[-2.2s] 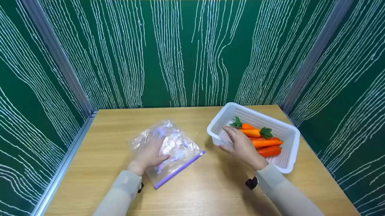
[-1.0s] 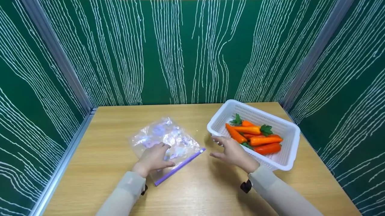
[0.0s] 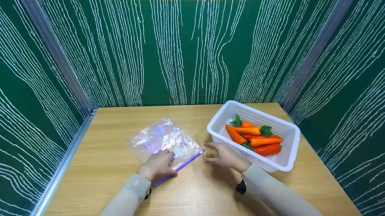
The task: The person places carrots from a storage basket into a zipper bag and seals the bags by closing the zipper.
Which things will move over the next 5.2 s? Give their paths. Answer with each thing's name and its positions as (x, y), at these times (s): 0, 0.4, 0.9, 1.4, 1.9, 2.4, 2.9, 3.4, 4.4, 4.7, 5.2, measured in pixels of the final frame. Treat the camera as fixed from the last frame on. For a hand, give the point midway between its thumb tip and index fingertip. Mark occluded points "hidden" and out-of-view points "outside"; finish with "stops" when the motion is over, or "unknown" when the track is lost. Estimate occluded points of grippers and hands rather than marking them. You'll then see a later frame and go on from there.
left hand: (184, 165) (181, 165) (178, 161) (180, 155) (181, 151) (182, 148) (180, 151) (183, 150) (186, 149) (185, 146) (184, 138)
right hand: (212, 151) (210, 152) (209, 151) (207, 153) (204, 152) (199, 150) (196, 151) (194, 149) (196, 151) (197, 150) (199, 152)

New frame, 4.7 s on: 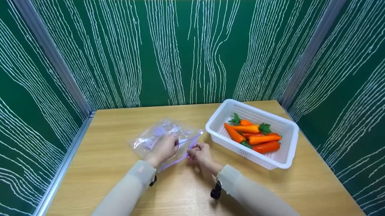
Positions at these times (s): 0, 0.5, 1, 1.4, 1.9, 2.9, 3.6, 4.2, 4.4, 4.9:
left hand: (184, 146) (183, 138) (175, 132) (172, 130) (180, 135) (185, 138) stops
right hand: (196, 150) (198, 152) (202, 153) (205, 151) (203, 155) (203, 152) (210, 140) (217, 132) (219, 129) (224, 126)

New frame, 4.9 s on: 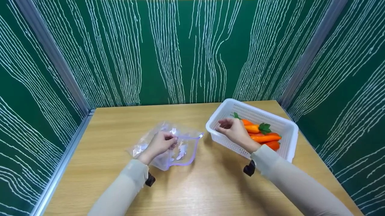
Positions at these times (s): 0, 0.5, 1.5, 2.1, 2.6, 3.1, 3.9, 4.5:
right hand: (225, 125) (233, 123) (241, 127) (242, 131) (244, 134) (243, 136) (244, 135) (247, 131)

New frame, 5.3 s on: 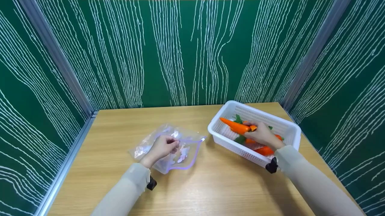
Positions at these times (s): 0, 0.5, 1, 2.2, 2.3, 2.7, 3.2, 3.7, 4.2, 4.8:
orange carrot with green stem: (236, 126) (235, 124) (231, 124) (218, 132) (218, 133) (213, 138) (208, 146) (205, 148) (198, 151) (192, 155)
right hand: (250, 128) (250, 127) (247, 126) (236, 134) (235, 135) (232, 139) (227, 145) (222, 148) (216, 149) (210, 152)

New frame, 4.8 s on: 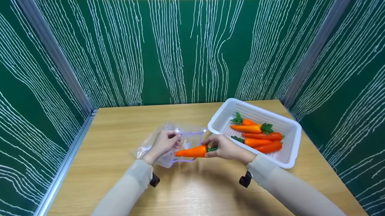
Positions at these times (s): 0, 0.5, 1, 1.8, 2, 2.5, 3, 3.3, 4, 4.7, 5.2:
orange carrot with green stem: (192, 152) (188, 157) (182, 155) (176, 156) (175, 157) (173, 160) stops
right hand: (210, 150) (207, 152) (202, 152) (197, 158) (195, 159) (195, 159) (203, 150) (210, 146) (222, 140) (233, 134) (239, 131)

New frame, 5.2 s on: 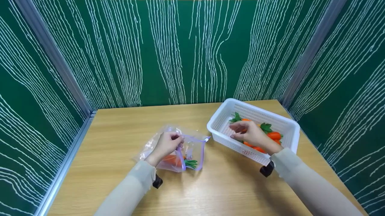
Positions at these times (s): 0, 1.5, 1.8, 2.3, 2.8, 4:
right hand: (238, 131) (256, 136) (258, 138) (263, 142) (264, 136) unknown

